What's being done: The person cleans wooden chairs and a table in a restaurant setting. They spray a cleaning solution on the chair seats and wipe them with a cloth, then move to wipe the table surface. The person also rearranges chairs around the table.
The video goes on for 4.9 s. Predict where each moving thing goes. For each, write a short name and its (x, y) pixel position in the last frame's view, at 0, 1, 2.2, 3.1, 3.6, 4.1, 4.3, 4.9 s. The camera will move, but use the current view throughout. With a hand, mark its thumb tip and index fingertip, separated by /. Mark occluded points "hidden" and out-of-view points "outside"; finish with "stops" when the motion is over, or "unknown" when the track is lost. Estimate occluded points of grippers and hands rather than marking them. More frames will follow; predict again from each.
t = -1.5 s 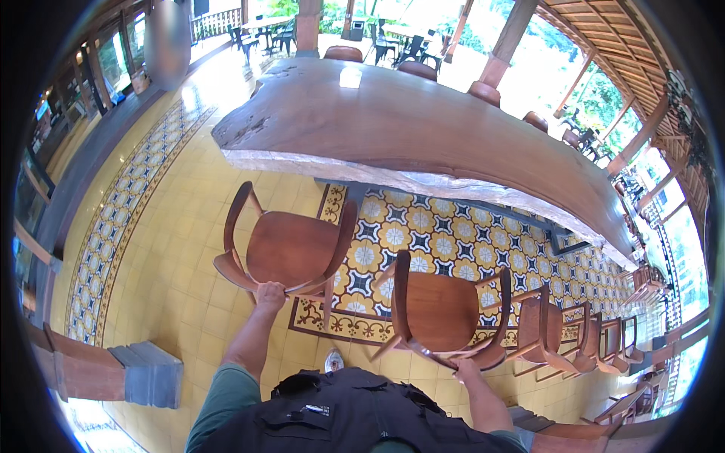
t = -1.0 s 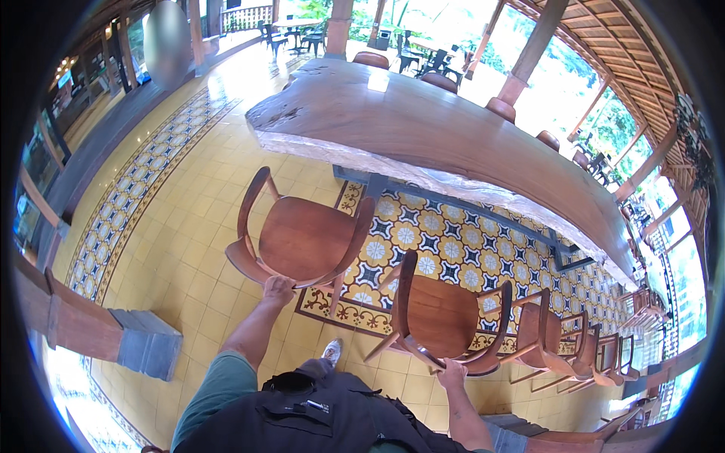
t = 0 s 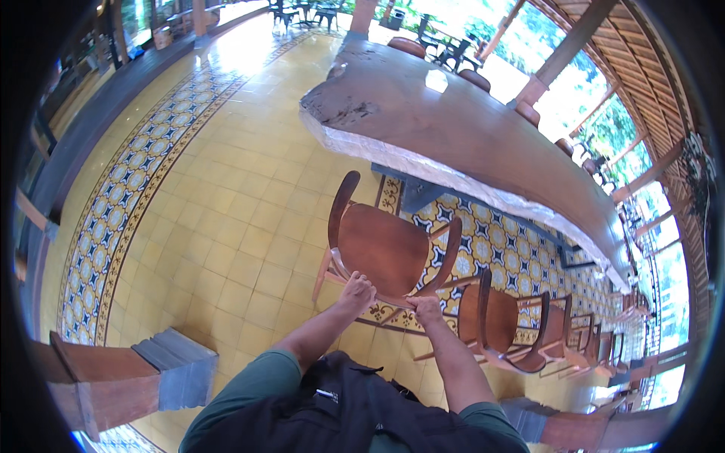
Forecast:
wooden armchair: (383, 249) (371, 294) hidden hidden hidden hidden hidden hidden
left hand: (373, 302)/(367, 295) (279, 326)/(279, 329) (176, 178)/(178, 181) (258, 74)/(258, 77) (277, 63)/(276, 66) (319, 40)/(319, 43) (325, 41)/(325, 43) (367, 41)/(365, 42)
right hand: (412, 312)/(407, 301) (357, 339)/(360, 325) (249, 97)/(251, 96) (337, 52)/(341, 51) (357, 44)/(361, 43) (377, 39)/(381, 41) (393, 38)/(399, 43) (410, 52)/(411, 56)

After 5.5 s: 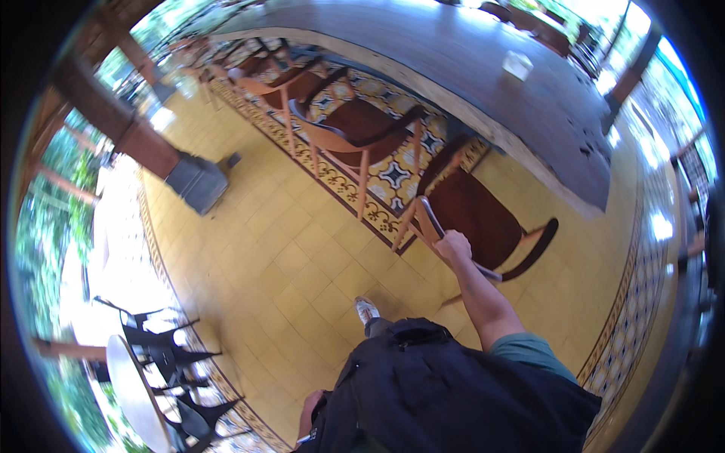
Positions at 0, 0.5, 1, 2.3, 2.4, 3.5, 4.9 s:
wooden armchair: (473, 221) (450, 249) (438, 264) stops
wooden armchair: (360, 130) (360, 130) (360, 130) (346, 127) (343, 128) (299, 137) (303, 133)
wooden armchair: (289, 91) (289, 91) (289, 91) (279, 80) (279, 79) (280, 82) (274, 110)
left hand: (318, 388)/(321, 389) (265, 303)/(268, 305) (252, 244)/(254, 248) (250, 92)/(250, 88) (250, 91)/(249, 88) (244, 88)/(249, 86) (199, 97)/(201, 99)
right hand: (440, 242)/(446, 240) (421, 301)/(421, 293) (337, 236)/(351, 229) (302, 145)/(309, 142) (299, 147)/(307, 145) (249, 139)/(261, 128) (222, 77)/(227, 74)

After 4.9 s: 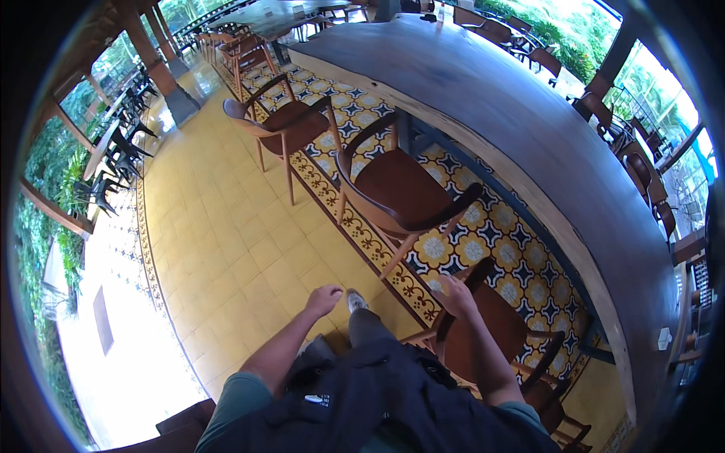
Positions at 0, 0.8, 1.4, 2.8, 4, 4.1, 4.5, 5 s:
wooden armchair: (399, 193) (396, 192) (362, 221) (354, 216) stops
left hand: (341, 293)/(340, 291) (340, 186)/(347, 184) (286, 208)/(293, 208) (235, 124)/(237, 122) (189, 118)/(189, 121) (202, 112)/(202, 114) (247, 77)/(247, 80) (293, 48)/(293, 51)
right hand: (434, 292)/(440, 279) (363, 220)/(371, 214) (329, 291)/(335, 273) (243, 132)/(245, 133) (239, 80)/(243, 82) (243, 64)/(246, 66) (274, 66)/(278, 69) (304, 66)/(304, 71)

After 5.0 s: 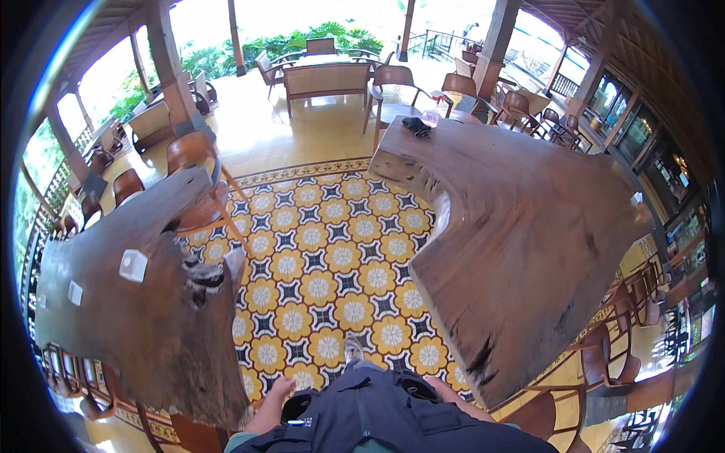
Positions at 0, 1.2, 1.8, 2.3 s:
white spray bottle with red nozzle: (432, 116) (432, 116) (409, 93) (399, 93)
left hand: (295, 378)/(297, 380) (291, 179)/(293, 184) (368, 100)/(374, 102) (410, 94)/(414, 99)
right hand: (416, 385)/(417, 386) (421, 124)/(438, 122) (399, 92)/(408, 97) (397, 107)/(409, 111)

